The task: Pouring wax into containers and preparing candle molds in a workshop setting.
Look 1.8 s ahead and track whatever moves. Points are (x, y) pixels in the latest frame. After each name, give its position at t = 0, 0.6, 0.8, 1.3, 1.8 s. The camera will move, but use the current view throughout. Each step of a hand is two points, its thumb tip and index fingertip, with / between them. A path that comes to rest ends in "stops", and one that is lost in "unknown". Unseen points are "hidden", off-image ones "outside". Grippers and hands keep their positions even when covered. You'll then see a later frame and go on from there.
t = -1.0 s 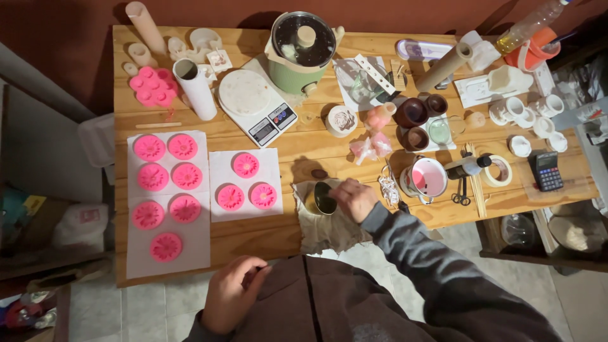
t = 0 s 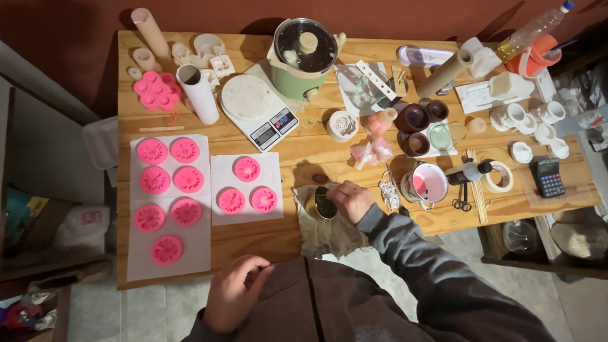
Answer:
thin stirring stick: (325, 198) (329, 209) (330, 201) (327, 201) (325, 197)
right hand: (335, 198)/(330, 195) (340, 212)/(333, 207) (341, 205)/(336, 201) (337, 200)/(332, 199) (334, 199)/(331, 195)

